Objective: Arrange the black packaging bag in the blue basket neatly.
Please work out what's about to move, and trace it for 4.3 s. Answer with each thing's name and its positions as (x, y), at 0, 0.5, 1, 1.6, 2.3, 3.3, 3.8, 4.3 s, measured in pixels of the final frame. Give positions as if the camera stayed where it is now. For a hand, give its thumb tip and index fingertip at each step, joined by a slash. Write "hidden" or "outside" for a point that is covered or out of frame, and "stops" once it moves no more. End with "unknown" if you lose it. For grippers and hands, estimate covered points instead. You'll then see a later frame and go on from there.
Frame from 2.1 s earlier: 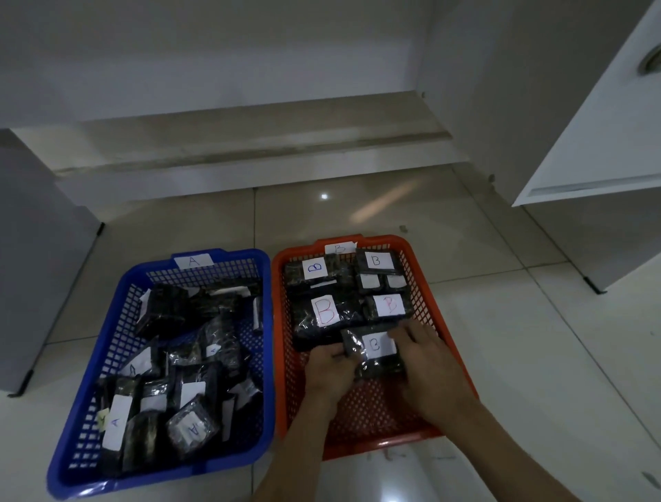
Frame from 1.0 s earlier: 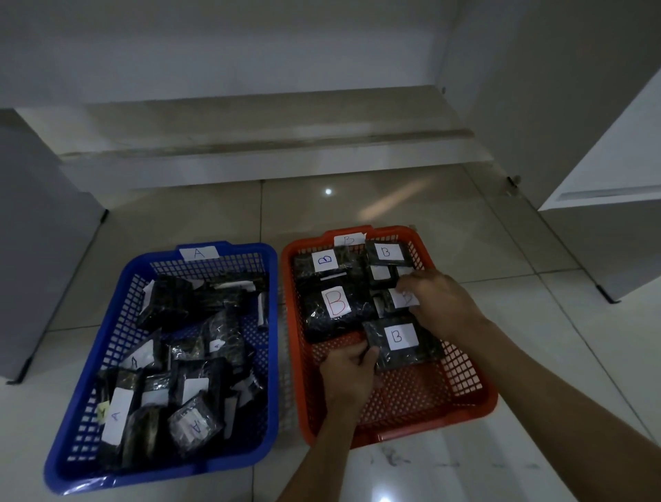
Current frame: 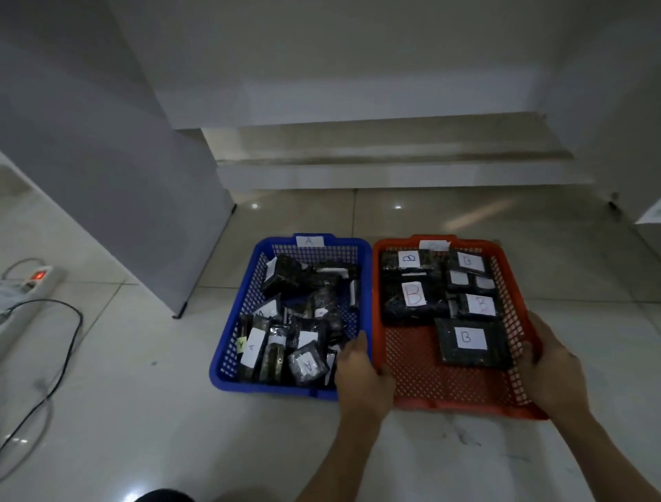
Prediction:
black cube package with red A label: (282, 274) (282, 274) (282, 270) (280, 251) (263, 252) (255, 255) (226, 241) (281, 261)
thin black package with oval A label: (332, 271) (332, 271) (332, 271) (332, 271) (332, 271) (332, 271) (296, 269) (332, 268)
left hand: (375, 366)/(377, 345) (292, 334)/(295, 335) (268, 280)/(264, 257) (279, 268)/(276, 236) (262, 276)/(262, 237) (262, 281)/(261, 242) (235, 268)/(233, 229) (285, 289)/(288, 255)
right hand: (530, 346)/(526, 308) (408, 326)/(408, 334) (329, 305)/(330, 319) (324, 269)/(323, 272) (304, 282)/(310, 263) (312, 294)/(315, 290) (300, 277)/(303, 271) (326, 280)/(332, 273)

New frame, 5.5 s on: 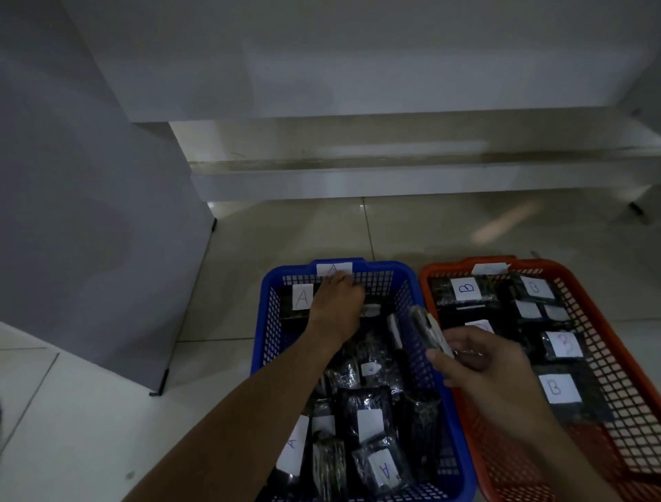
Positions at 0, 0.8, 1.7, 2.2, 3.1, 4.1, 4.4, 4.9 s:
thin black package with oval A label: (431, 333) (369, 372) (379, 377) stops
oblong black package with blue A label: (368, 311) (288, 312) (303, 339) (310, 337) stops
black package labeled ON PROGRESS: (374, 362) (374, 362) (374, 362) (365, 342) (373, 325) (386, 281) (363, 303) (361, 303)
left hand: (354, 309)/(356, 291) (293, 316)/(273, 288) (262, 332)/(265, 315) (267, 334)/(257, 309) (342, 325)/(340, 305) (311, 323)/(308, 303) (293, 306)/(275, 269) (294, 310)/(277, 267)
right hand: (431, 355)/(434, 344) (365, 400)/(370, 359) (318, 340)/(330, 329) (370, 356)/(367, 324) (398, 371)/(389, 301) (376, 298)/(382, 274) (349, 312)/(356, 309) (357, 302)/(370, 298)

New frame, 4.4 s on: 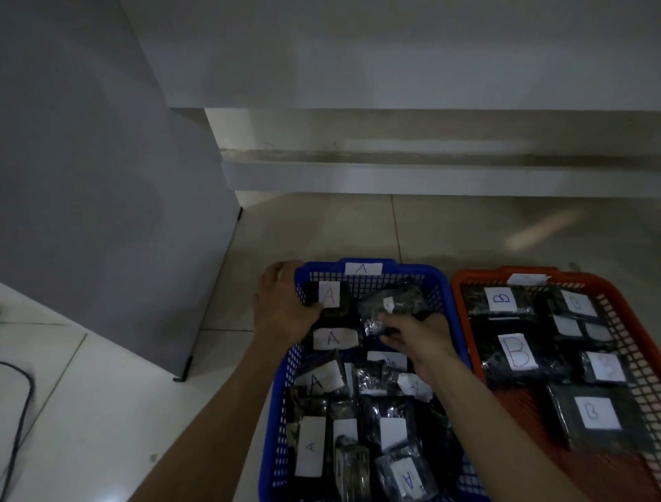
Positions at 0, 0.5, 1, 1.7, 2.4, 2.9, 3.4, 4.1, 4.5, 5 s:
black package labeled ON PROGRESS: (393, 306) (389, 306) (389, 305) (392, 308) (384, 316) (388, 329) stops
slim black package with long A label: (311, 446) (311, 446) (311, 446) (311, 446) (311, 446) (316, 438) (338, 405) (381, 292) (382, 300) (387, 305)
left hand: (320, 304)/(303, 265) (320, 308)/(305, 263) (322, 311)/(310, 266) (328, 333)/(329, 327) (344, 339)/(337, 320) (326, 432)/(314, 396) (325, 413)/(326, 375) (312, 329)/(308, 305) (347, 286)/(349, 281) (347, 298)/(346, 299)
right hand: (377, 315)/(384, 311) (386, 304)/(397, 301) (377, 308)/(384, 303) (399, 307)/(401, 305) (397, 322)/(411, 303) (338, 422)/(337, 398) (361, 381)/(360, 372) (400, 290)/(407, 299) (396, 305)/(403, 298) (325, 375)/(345, 366)

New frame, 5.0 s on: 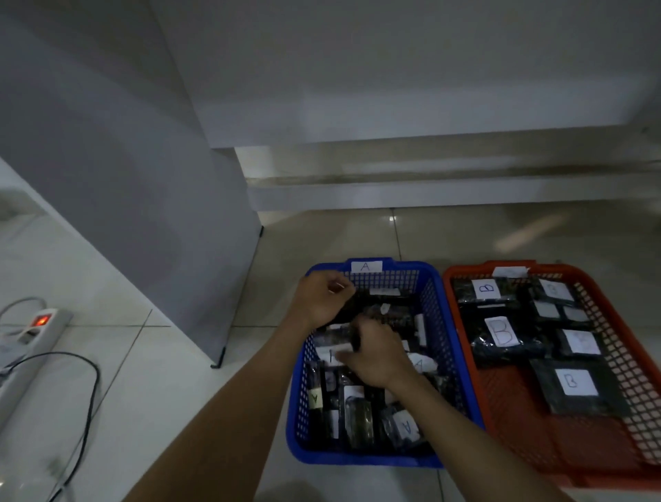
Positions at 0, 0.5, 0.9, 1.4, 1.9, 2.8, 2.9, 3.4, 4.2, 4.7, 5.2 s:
thin black package with oval A label: (421, 363) (421, 363) (421, 363) (421, 363) (421, 363) (421, 363) (421, 363) (421, 363) (421, 363) (417, 356) (424, 285)
black package with bold black A label: (336, 348) (379, 290) (378, 291) (373, 291) (378, 294) (375, 292) (375, 292) (373, 290) (373, 290) (373, 290) (380, 293)
small narrow package labeled A: (420, 329) (420, 329) (420, 329) (420, 329) (421, 342) (424, 299) (420, 299) (422, 294) (418, 298) stops
left hand: (351, 288)/(351, 290) (367, 308)/(364, 275) (375, 306)/(375, 271) (374, 305)/(372, 273) (379, 311)/(380, 277) (419, 340)/(420, 275) (427, 332)/(426, 276) (423, 314)/(418, 284) (419, 317)/(414, 287) (391, 342)/(390, 322) (386, 287)/(385, 273)
right hand: (335, 350)/(351, 344) (389, 290)/(389, 292) (389, 289)/(388, 295) (423, 284)/(419, 283) (422, 324)/(417, 307) (430, 293)/(430, 283) (424, 292)/(427, 280) (441, 297)/(444, 281) (425, 320)/(422, 307) (419, 360)/(416, 350) (417, 293)/(419, 289)

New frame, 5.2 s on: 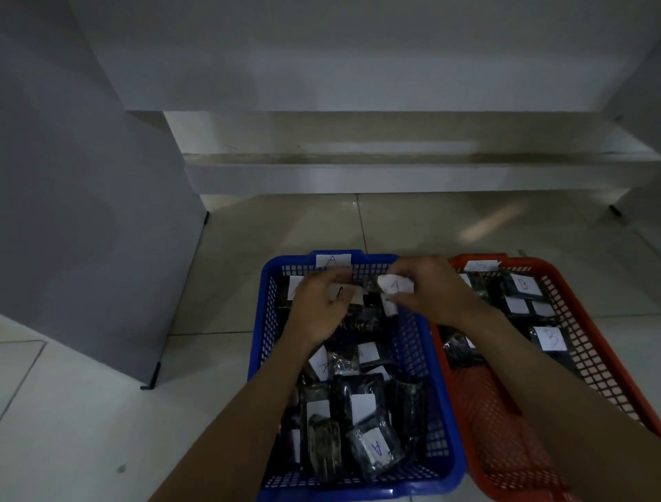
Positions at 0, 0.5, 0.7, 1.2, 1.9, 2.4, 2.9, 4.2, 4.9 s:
thin black package with oval A label: (396, 284) (373, 278) (370, 277) (369, 275) (382, 281) (379, 290) (396, 299) stops
black package with small yellowish A label: (410, 412) (410, 412) (410, 412) (410, 412) (410, 412) (410, 412) (411, 401) (377, 294) (379, 294)
left hand: (353, 288)/(351, 270) (355, 307)/(351, 278) (351, 309)/(344, 276) (345, 315)/(337, 275) (348, 311)/(338, 269) (342, 310)/(340, 275) (369, 394)/(372, 365) (377, 294)/(360, 273) (369, 292)/(365, 284)
right hand: (387, 293)/(390, 288) (380, 285)/(382, 278) (385, 287)/(382, 277) (386, 293)/(383, 281) (390, 292)/(396, 288) (383, 294)/(393, 299) (423, 428)/(403, 384) (389, 298)/(405, 277) (389, 301)/(403, 273)

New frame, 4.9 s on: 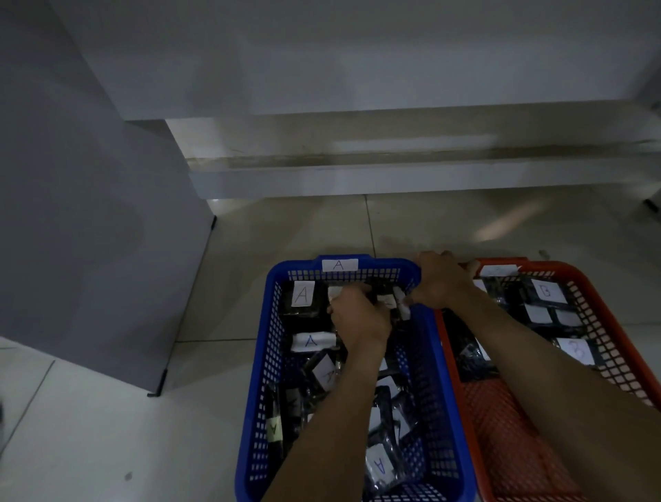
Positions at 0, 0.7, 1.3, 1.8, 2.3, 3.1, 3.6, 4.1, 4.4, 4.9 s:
flat shiny black package labeled A: (372, 364) (372, 364) (366, 366) (361, 368) (379, 350) (293, 331) (297, 333) (297, 334) (298, 335) (381, 352)
small black package labeled A: hidden hidden hidden hidden (370, 386) (368, 373) (370, 371) (373, 367) (371, 365) hidden
left hand: (374, 300)/(371, 291) (297, 313)/(299, 305) (283, 345)/(272, 319) (287, 340)/(268, 313) (350, 359)/(344, 332) (272, 349)/(275, 340) (278, 351)/(277, 340) (278, 352)/(276, 340) (278, 352)/(272, 335) (364, 353)/(351, 339)
right hand: (397, 309)/(412, 278) (392, 290)/(396, 285) (328, 343)/(335, 339) (362, 384)/(365, 373) (413, 329)/(408, 320) (376, 381)/(385, 361) (379, 375)/(382, 360) (396, 370)/(387, 356) (402, 370)/(389, 364) (423, 365)/(420, 343)

